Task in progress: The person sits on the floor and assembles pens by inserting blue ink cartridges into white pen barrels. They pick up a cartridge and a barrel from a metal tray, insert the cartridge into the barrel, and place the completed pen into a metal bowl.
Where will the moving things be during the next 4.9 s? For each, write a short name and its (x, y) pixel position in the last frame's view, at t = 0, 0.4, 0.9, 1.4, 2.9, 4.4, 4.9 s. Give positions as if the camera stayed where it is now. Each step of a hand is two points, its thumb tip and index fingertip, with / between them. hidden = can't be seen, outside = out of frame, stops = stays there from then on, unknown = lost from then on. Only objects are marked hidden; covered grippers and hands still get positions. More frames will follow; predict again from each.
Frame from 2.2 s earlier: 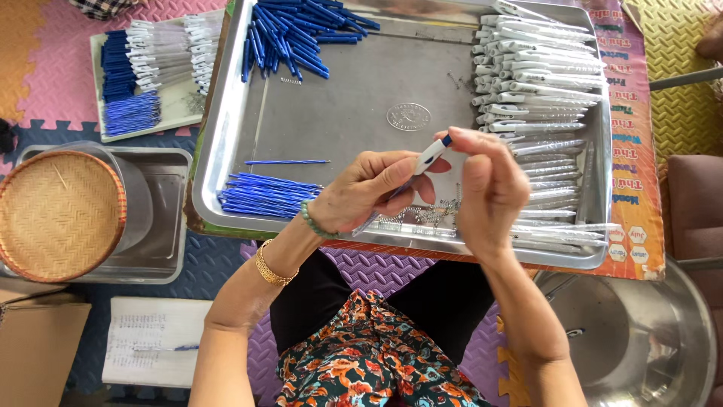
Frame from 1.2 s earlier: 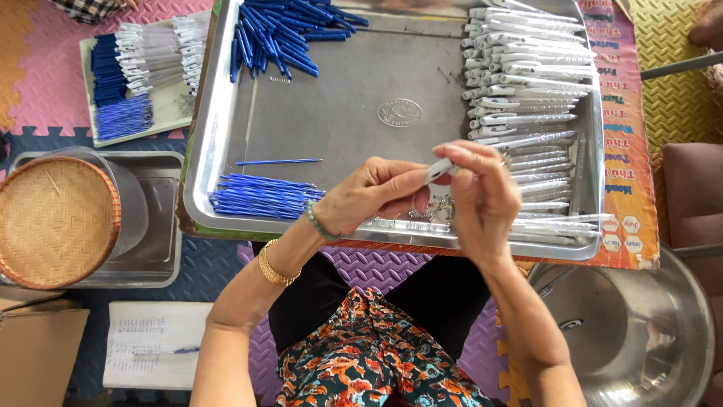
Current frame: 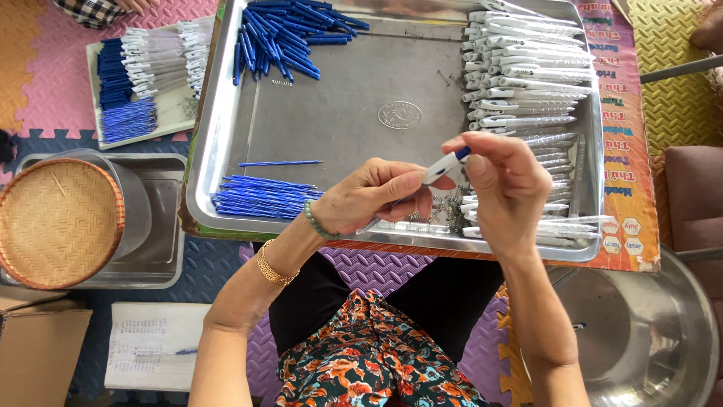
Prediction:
assembled white and blue pen: (423, 181) (416, 176) (491, 190) hidden hidden hidden hidden
thin blue ink cartridge: (280, 164) (280, 164) (280, 164) (280, 164) (225, 136) (289, 141) (324, 106)
small metal spring: (282, 83) (282, 83) (282, 83) hidden hidden (313, 141) (363, 133)
left hand: (420, 175)/(445, 192) (418, 168)/(444, 176) (454, 201)/(474, 198) (291, 100)/(290, 79) (239, 136)/(243, 133) (293, 140)/(297, 141) (303, 100)/(296, 53)
right hand: (472, 157)/(462, 143) (462, 167)/(449, 136) (492, 185)/(490, 175) (593, 302)/(601, 313) (289, 93)/(295, 89) (329, 145)/(331, 140) (371, 139)/(371, 136)

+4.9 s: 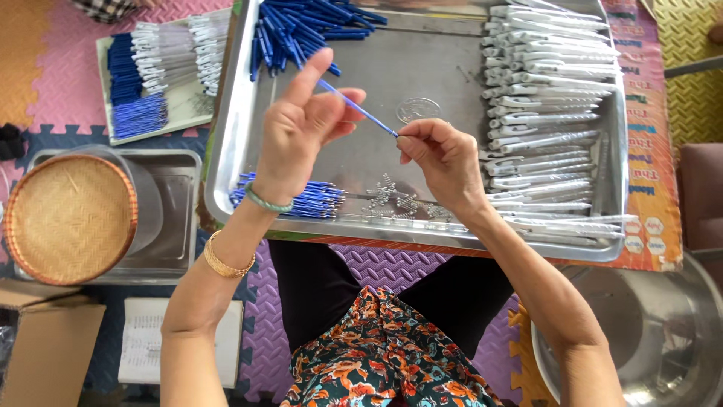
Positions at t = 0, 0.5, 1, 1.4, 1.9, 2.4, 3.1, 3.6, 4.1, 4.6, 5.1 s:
thin blue ink cartridge: (359, 110) (388, 114) (364, 100) (359, 105) (369, 91) (288, 127) hidden hidden hidden hidden hidden
small metal spring: (398, 137) (429, 156) (412, 137) hidden hidden hidden hidden hidden hidden hidden hidden
white and clear pen barrel: hidden hidden (529, 139) (450, 172) (387, 162) (278, 116) (327, 139) (356, 164) (363, 166) (379, 171) (390, 173)
dark blue pen plunger: hidden hidden hidden hidden hidden hidden (400, 63) (419, 97) (420, 105) (435, 113) (444, 120)
left hand: (339, 104)/(328, 55) (399, 121)/(409, 110) (374, 102)/(385, 89) (373, 108)/(382, 95) (374, 125)/(378, 84) (259, 96)/(260, 72) (331, 129)/(341, 86) (370, 151)/(391, 124) (373, 147)/(399, 126) (388, 151)/(413, 137) (398, 152)/(425, 135)
right hand: (400, 141)/(400, 138) (495, 152)/(500, 133) (520, 152)/(518, 134) (429, 168)/(431, 154) (380, 156)/(389, 142) (360, 76)/(360, 67) (390, 88)/(393, 43) (413, 105)/(409, 99) (407, 118)/(404, 110) (429, 111)/(422, 107) (430, 120)/(428, 110)

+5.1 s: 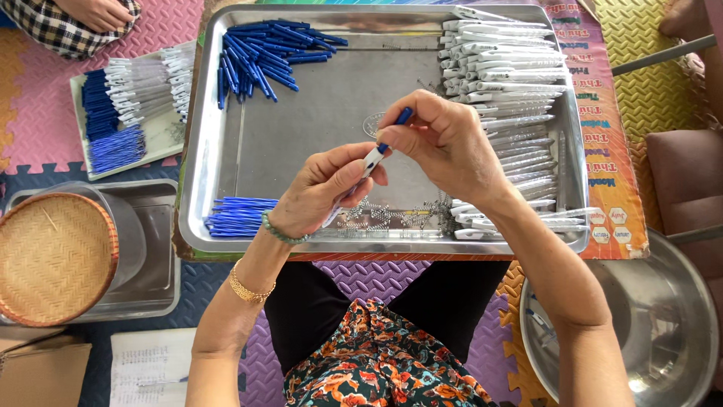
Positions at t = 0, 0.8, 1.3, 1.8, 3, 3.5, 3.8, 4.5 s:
white and clear pen barrel: (354, 184) (347, 181) (348, 181) (351, 182) (362, 177) (364, 185) (369, 182) (372, 190)
dark blue pen plunger: (393, 131) (411, 113) (400, 122) (400, 131) (382, 129) (390, 138) (396, 145) (398, 164)
left hand: (359, 164)/(383, 146) (357, 164)/(381, 143) (356, 162)/(383, 145) (361, 166)/(386, 149) (365, 153)/(387, 137) (375, 167)/(392, 148) (381, 172)/(397, 148) (375, 172)/(402, 166)
right hand: (379, 132)/(378, 123) (410, 102)/(407, 98) (399, 117)/(389, 109) (393, 129)/(390, 124) (413, 135)/(387, 111) (422, 134)/(399, 118) (404, 136)/(392, 127) (394, 149)/(381, 157)

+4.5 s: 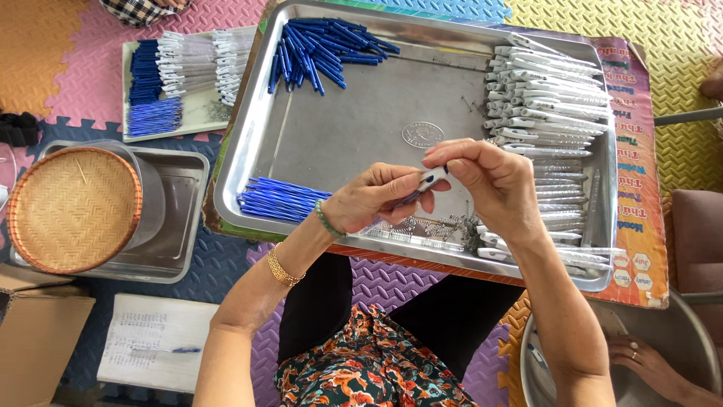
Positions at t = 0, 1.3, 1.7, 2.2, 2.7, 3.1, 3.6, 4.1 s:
dark blue pen plunger: (444, 172) (459, 155) (456, 157) (450, 164) (443, 162) (453, 156) (458, 171) (450, 164)
left hand: (418, 177)/(444, 176) (409, 191)/(434, 165) (409, 194)/(433, 167) (410, 193)/(436, 167) (415, 185)/(443, 156) (426, 176)/(451, 155) (430, 184)/(455, 166) (423, 181)/(446, 162)
right hand: (447, 156)/(432, 162) (475, 130)/(474, 142) (470, 139)/(452, 141) (462, 140)/(456, 142) (466, 152)/(449, 150) (476, 157)/(457, 144) (454, 160)/(450, 154) (451, 156)/(456, 149)

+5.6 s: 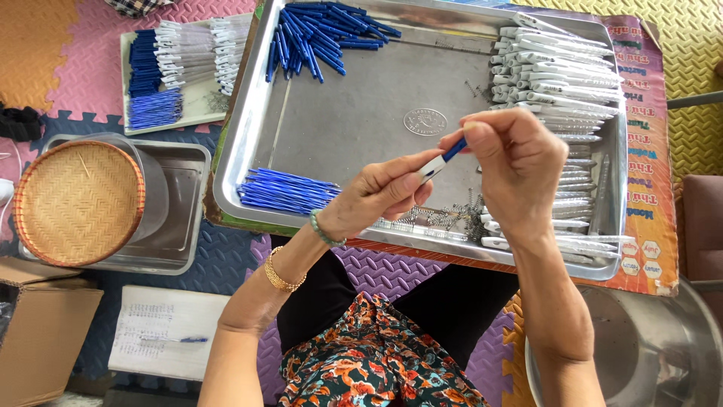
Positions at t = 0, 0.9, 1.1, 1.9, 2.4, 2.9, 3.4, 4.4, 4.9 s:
dark blue pen plunger: (455, 148) (445, 151) (446, 152) (455, 159) (454, 171) (483, 156) (470, 160) (457, 165) (464, 164)
left hand: (412, 177)/(437, 150) (416, 167)/(444, 149) (414, 169)/(441, 152) (408, 181)/(437, 158) (412, 184)/(442, 162) (413, 186)/(446, 166) (412, 187)/(441, 164) (415, 180)/(443, 158) (424, 177)/(451, 153)
right hand: (468, 121)/(461, 123) (451, 138)/(459, 134) (441, 155)/(441, 153) (460, 134)/(447, 138) (460, 159)/(457, 154) (523, 139)/(512, 135) (498, 142)/(490, 140) (465, 150)/(459, 143) (469, 150)/(461, 143)

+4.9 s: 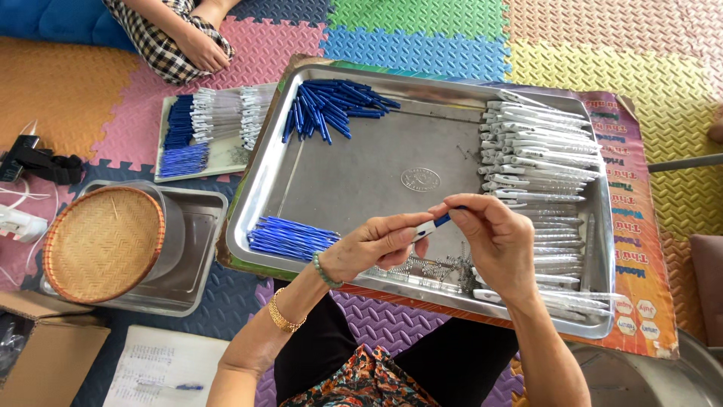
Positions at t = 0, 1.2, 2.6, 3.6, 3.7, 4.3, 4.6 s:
white and clear pen barrel: (401, 241) (412, 239) (414, 251) (412, 251) (408, 252) (416, 258) (419, 262)
dark blue pen plunger: (443, 219) (445, 217) (449, 236) (444, 235) (445, 237) (450, 245) (453, 249)
left hand: (411, 230)/(436, 209) (421, 225)/(448, 220) (422, 247)/(447, 241) (419, 247)/(443, 242) (415, 246)/(440, 242) (424, 252)/(428, 280) (425, 256)/(433, 280)
right hand: (447, 208)/(439, 201) (469, 230)/(452, 214) (455, 228)/(455, 231) (451, 232)/(448, 224) (437, 245)/(438, 230) (456, 239)/(450, 242) (460, 241)/(449, 241)

